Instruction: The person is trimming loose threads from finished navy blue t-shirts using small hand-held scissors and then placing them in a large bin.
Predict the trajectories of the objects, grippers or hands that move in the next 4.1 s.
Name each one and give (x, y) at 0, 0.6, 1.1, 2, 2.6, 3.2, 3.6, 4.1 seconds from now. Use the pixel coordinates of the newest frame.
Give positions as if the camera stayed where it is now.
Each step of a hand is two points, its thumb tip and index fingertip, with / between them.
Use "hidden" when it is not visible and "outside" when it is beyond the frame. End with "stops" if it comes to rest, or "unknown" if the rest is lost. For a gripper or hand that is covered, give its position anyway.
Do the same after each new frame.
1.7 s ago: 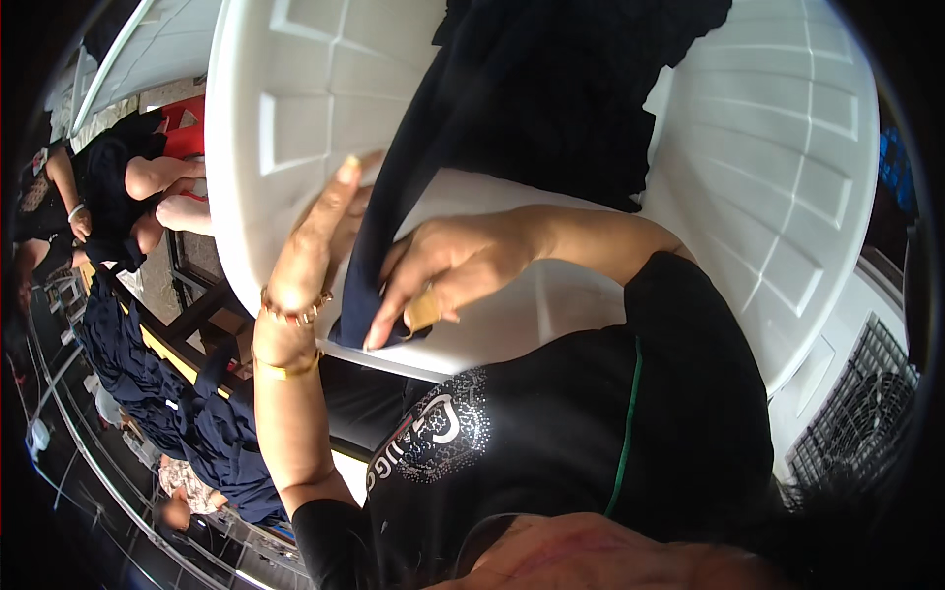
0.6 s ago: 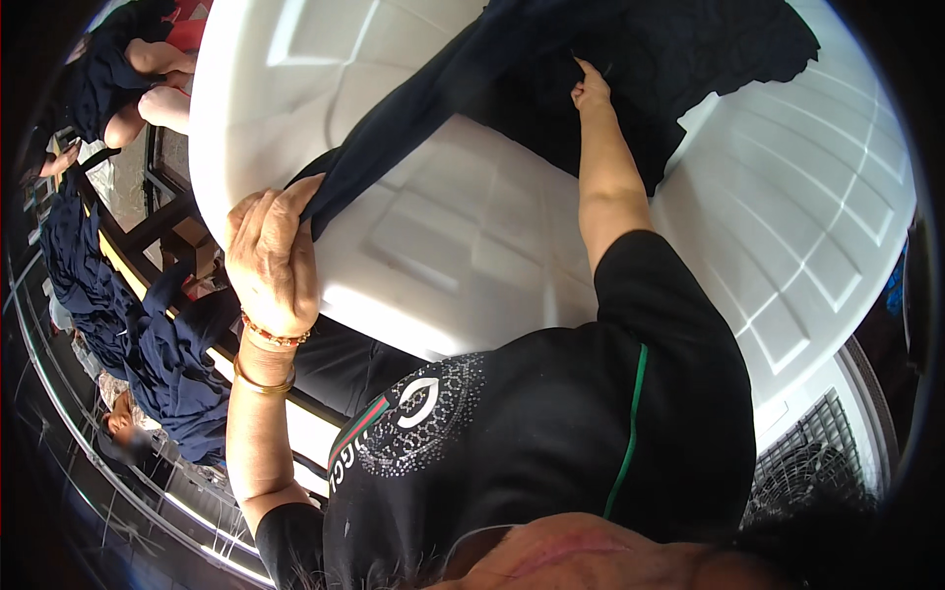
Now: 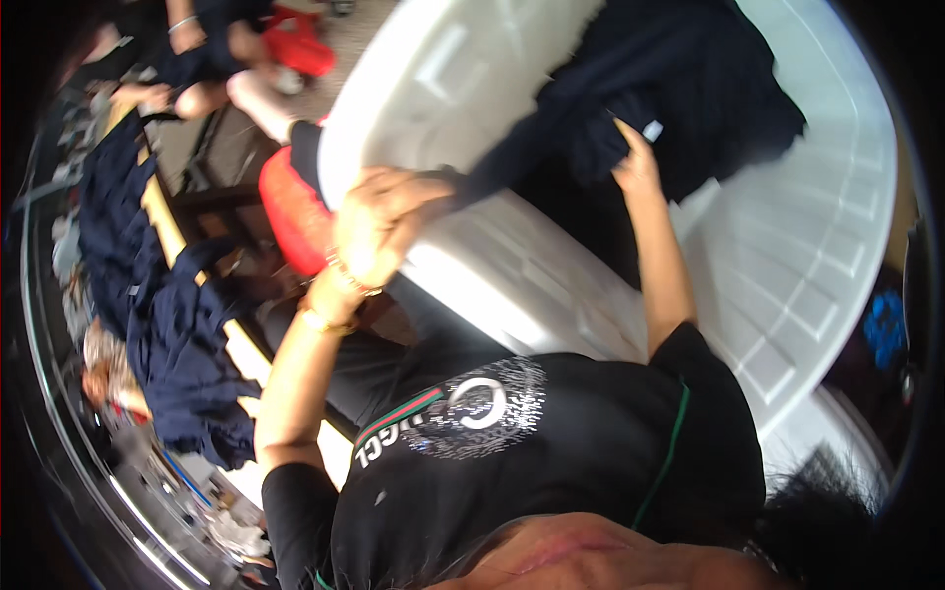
small thread scissors: hidden hidden hidden (233, 259) (585, 48) (666, 76) (666, 69) (609, 103)
bunch of navy shirts with trailing sleeves: (605, 103) (562, 132) (315, 337) (388, 202) stops
loose pile of navy shirts: (192, 369) (192, 369) (192, 369) (186, 361) (173, 346) stops
left hand: (419, 218)/(445, 195) (256, 566)/(280, 555) (295, 588)/(276, 582) (171, 378)/(151, 376) (396, 56)/(364, 19) (394, 72)/(367, 30) stops
right hand: (621, 127)/(613, 118) (660, 101)/(599, 43) (281, 432)/(220, 394) (261, 291)/(265, 287) (589, 49)/(587, 52) (642, 64)/(652, 77) (644, 51)/(649, 63) (593, 107)/(601, 114)

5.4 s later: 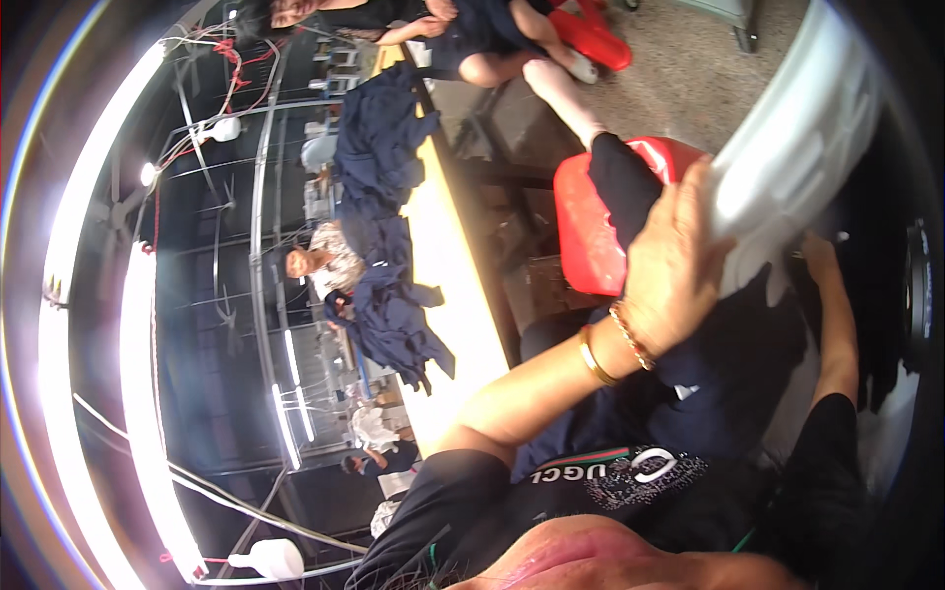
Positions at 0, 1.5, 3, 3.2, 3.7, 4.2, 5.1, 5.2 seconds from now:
bundle of navy shirts: hidden hidden outside outside outside (243, 570) (401, 542) (453, 512)
left hand: (720, 246)/(696, 154) (719, 250)/(696, 143) (779, 568)/(866, 491) unknown
right hand: (807, 254)/(804, 247) (794, 328)/(796, 312) unknown

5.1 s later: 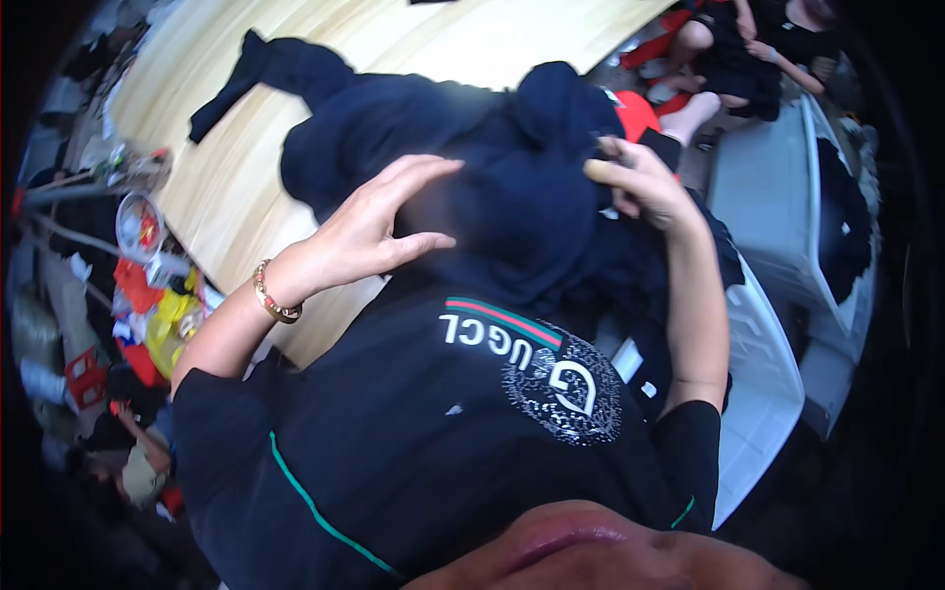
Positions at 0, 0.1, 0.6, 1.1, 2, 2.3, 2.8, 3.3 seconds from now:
small thread scissors: (605, 149) (620, 147) (568, 97) (482, 137) (491, 134) stops
left hand: (443, 243)/(451, 175) (416, 252)/(417, 207) (351, 329)/(345, 340) (335, 337)/(326, 350) (361, 320)/(353, 306) (366, 316)/(355, 307) (360, 324)/(347, 324) (351, 345)/(329, 350)
right hand: (589, 167)/(589, 159) (597, 165)/(595, 141) (582, 86)/(549, 78) (483, 161)/(467, 156) (486, 156)/(474, 164) stops

